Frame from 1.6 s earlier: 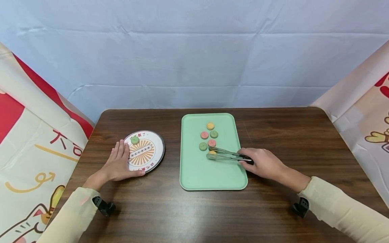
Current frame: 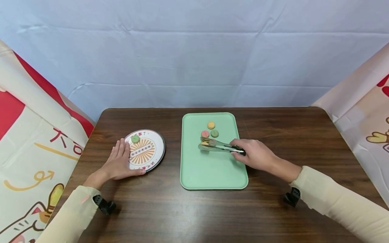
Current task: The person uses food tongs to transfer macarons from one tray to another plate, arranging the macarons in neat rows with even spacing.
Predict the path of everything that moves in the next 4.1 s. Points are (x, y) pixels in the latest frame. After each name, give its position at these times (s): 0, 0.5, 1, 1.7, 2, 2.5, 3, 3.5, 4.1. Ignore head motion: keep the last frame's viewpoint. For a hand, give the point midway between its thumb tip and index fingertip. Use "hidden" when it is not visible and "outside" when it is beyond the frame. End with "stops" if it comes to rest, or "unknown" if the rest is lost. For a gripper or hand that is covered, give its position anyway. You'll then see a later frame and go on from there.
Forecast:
metal food tongs: (222, 146) (219, 142) (214, 140) (208, 139) (205, 138) (201, 135) (197, 132) (193, 130) hidden
yellow macaron: (205, 144) (202, 140) (197, 138) (191, 137) (188, 137) (183, 133) (180, 130) (176, 128) hidden
right hand: (235, 150) (232, 145) (227, 143) (221, 142) (219, 142) (215, 141) (212, 136) (206, 133) unknown

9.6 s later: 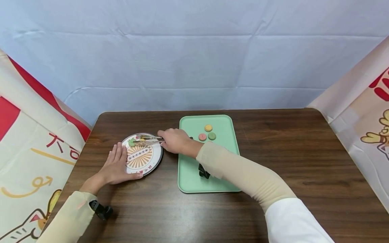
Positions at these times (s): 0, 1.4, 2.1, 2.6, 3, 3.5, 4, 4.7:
metal food tongs: (153, 140) (153, 140) (153, 140) (155, 138) (156, 137) (161, 134) (167, 131) (175, 130)
right hand: (165, 139) (164, 139) (166, 140) (168, 140) (168, 138) (173, 136) (179, 134) (188, 134)

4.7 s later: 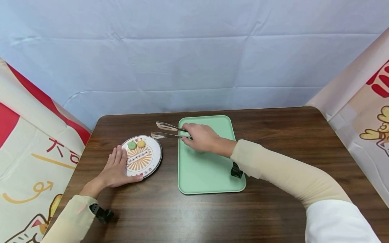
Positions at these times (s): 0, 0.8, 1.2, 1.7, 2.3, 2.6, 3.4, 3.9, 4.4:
metal food tongs: (174, 132) (183, 130) (188, 129) (196, 131) (204, 133) (207, 133) (218, 133) (225, 131) (231, 131)
right hand: (187, 135) (195, 134) (200, 133) (208, 132) (216, 135) (219, 136) (230, 136) (237, 134) (243, 134)

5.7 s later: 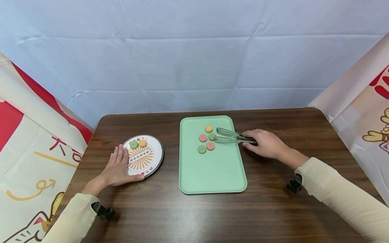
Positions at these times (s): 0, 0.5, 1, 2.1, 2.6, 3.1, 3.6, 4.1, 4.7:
metal food tongs: (235, 137) (232, 138) (229, 137) (227, 137) (227, 137) (227, 137) (226, 135) (224, 135) (220, 135)
green macaron: (212, 136) (212, 136) (212, 136) (212, 136) (212, 136) (212, 136) (211, 133) (209, 132) (204, 132)
right hand: (247, 140) (243, 139) (240, 139) (239, 140) (239, 140) (239, 140) (238, 138) (236, 137) (231, 137)

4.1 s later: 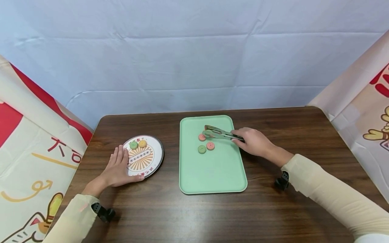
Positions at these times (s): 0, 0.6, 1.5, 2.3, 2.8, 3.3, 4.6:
metal food tongs: (224, 134) (219, 135) (213, 135) (204, 136) (200, 137) (192, 138) (178, 139)
green macaron: (208, 132) (204, 132) (197, 132) (189, 134) (184, 135) (177, 137) (164, 138)
right hand: (236, 136) (231, 137) (224, 138) (216, 139) (210, 139) (204, 141) (190, 141)

